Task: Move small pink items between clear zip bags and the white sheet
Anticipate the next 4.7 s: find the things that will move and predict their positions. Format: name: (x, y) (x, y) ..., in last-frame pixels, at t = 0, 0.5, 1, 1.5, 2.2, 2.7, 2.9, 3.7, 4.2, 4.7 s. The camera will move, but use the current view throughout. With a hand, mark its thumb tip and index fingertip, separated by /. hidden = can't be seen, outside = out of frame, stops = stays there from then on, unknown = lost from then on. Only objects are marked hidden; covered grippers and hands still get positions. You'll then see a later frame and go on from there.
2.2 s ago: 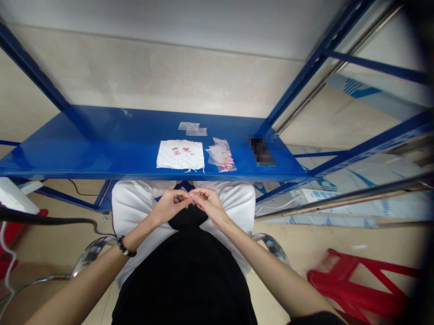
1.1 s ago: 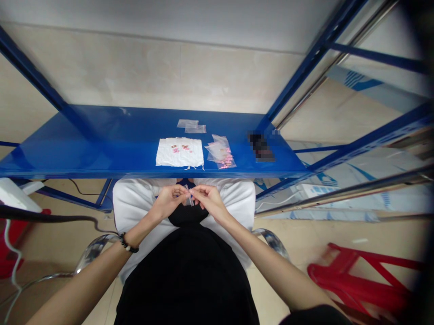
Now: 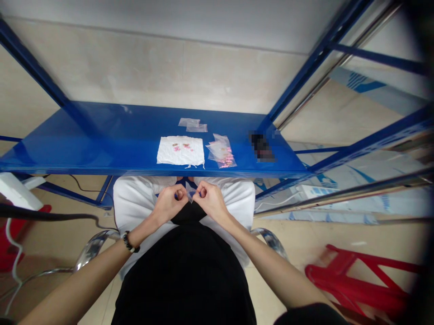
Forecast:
small clear zip bag: (191, 194) (192, 190) (188, 185) (190, 184) (188, 183) (189, 186) (189, 187) (187, 187) (185, 184) (191, 194)
left hand: (183, 196)/(186, 198) (186, 198)/(185, 202) (178, 182)/(180, 178) (183, 181)/(186, 188) (181, 177)/(184, 186) (182, 178)/(186, 182) (180, 177)/(185, 182) (179, 178)/(185, 179) (177, 176)/(179, 182) (183, 186)/(185, 192)
right hand: (197, 194)/(198, 195) (198, 193)/(195, 194) (195, 186)/(194, 186) (199, 181)/(199, 185) (197, 187)/(195, 183) (193, 192)/(189, 180) (194, 192)/(189, 183) (192, 194)/(185, 184) (205, 179)/(198, 177) (210, 184)/(195, 179)

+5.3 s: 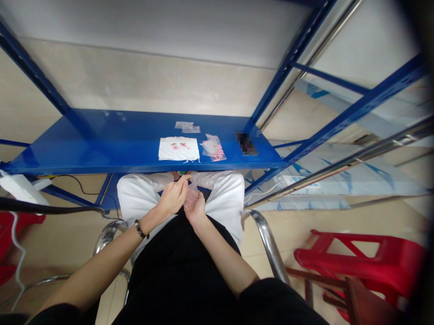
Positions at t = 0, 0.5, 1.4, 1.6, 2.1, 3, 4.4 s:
small clear zip bag: (191, 193) (194, 190) (186, 183) (175, 172) (166, 168) (171, 170) (187, 127)
left hand: (188, 183)/(194, 177) (191, 189)/(197, 183) (181, 171)/(182, 170) (166, 164)/(166, 164) (158, 162)/(157, 160) (163, 160)/(162, 157) unknown
right hand: (197, 189)/(188, 185) (195, 191)/(190, 184) (196, 187)/(200, 200) (202, 166)/(207, 181) (178, 136)/(182, 141) (181, 125)/(180, 134) unknown

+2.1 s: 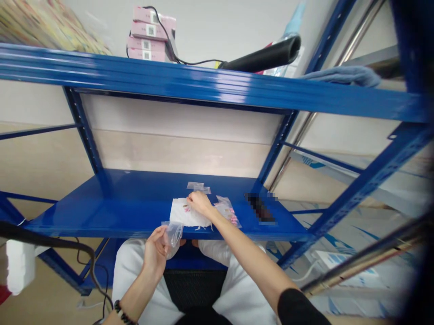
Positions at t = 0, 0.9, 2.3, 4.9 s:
small clear zip bag: (173, 234) (177, 237) (197, 189) (197, 189)
right hand: (188, 199)/(192, 204) (192, 190)/(191, 198) unknown

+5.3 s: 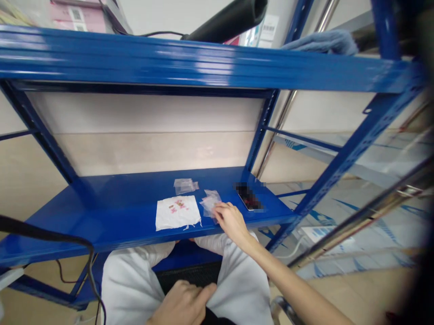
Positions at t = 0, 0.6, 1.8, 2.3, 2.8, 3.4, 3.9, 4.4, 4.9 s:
small clear zip bag: (208, 207) (210, 198) (178, 247) (185, 265) (186, 263) (184, 258) (185, 255) (187, 258) (190, 252)
left hand: (203, 301)/(214, 288) (188, 253)/(194, 247) (177, 239)/(179, 247) (188, 254)/(187, 263) (190, 258)/(188, 264) (186, 257)/(187, 264) (181, 260)/(181, 266) (179, 262)/(180, 268) (179, 257)/(181, 254)
right hand: (216, 211)/(212, 214) (223, 193)/(217, 195) (190, 253)/(187, 247) (185, 251)/(188, 261) (187, 256)/(188, 263) (190, 256)/(188, 261) (193, 256)/(191, 252) (197, 258)/(192, 253) (192, 246)/(192, 227)

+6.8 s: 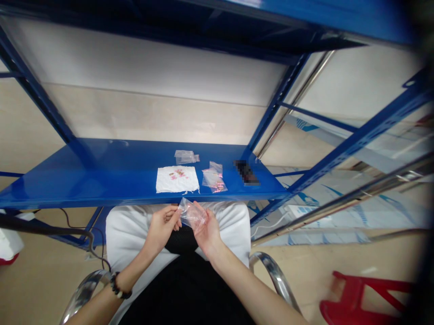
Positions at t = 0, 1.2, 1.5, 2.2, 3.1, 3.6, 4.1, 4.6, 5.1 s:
small clear zip bag: (191, 213) (192, 218) (192, 220) (188, 213) (172, 203) (171, 201) (172, 202) (171, 204) (167, 203)
left hand: (184, 210)/(185, 212) (187, 221)/(191, 205) (186, 221)/(194, 208) (184, 213)/(188, 211) (167, 199)/(172, 199) (166, 198)/(171, 198) (167, 198)/(172, 199) (167, 199)/(171, 199) (162, 196)/(167, 196)
right hand: (205, 208)/(196, 202) (197, 213)/(191, 205) (197, 215)/(193, 209) (190, 213)/(189, 213) (198, 178)/(201, 191) (182, 161)/(185, 169) (185, 159)/(185, 168) (193, 155)/(189, 165) (201, 150)/(192, 152)

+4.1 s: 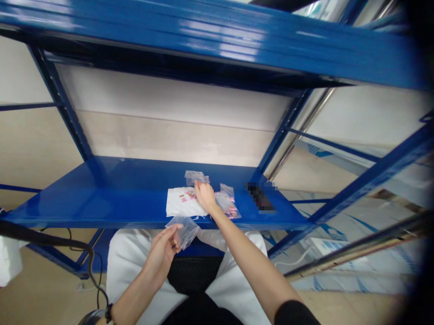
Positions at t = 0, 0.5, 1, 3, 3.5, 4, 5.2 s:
small clear zip bag: (184, 231) (182, 232) (178, 230) (197, 179) stops
small clear zip bag: hidden hidden hidden (228, 201) (228, 201) (228, 201) (210, 229)
left hand: (177, 225)/(182, 226) (177, 226)/(180, 226) (172, 222)/(176, 221) (184, 233)/(189, 235) (202, 266)/(201, 267) unknown
right hand: (195, 181)/(194, 190) (204, 177)/(199, 188) (213, 174)/(203, 174) unknown

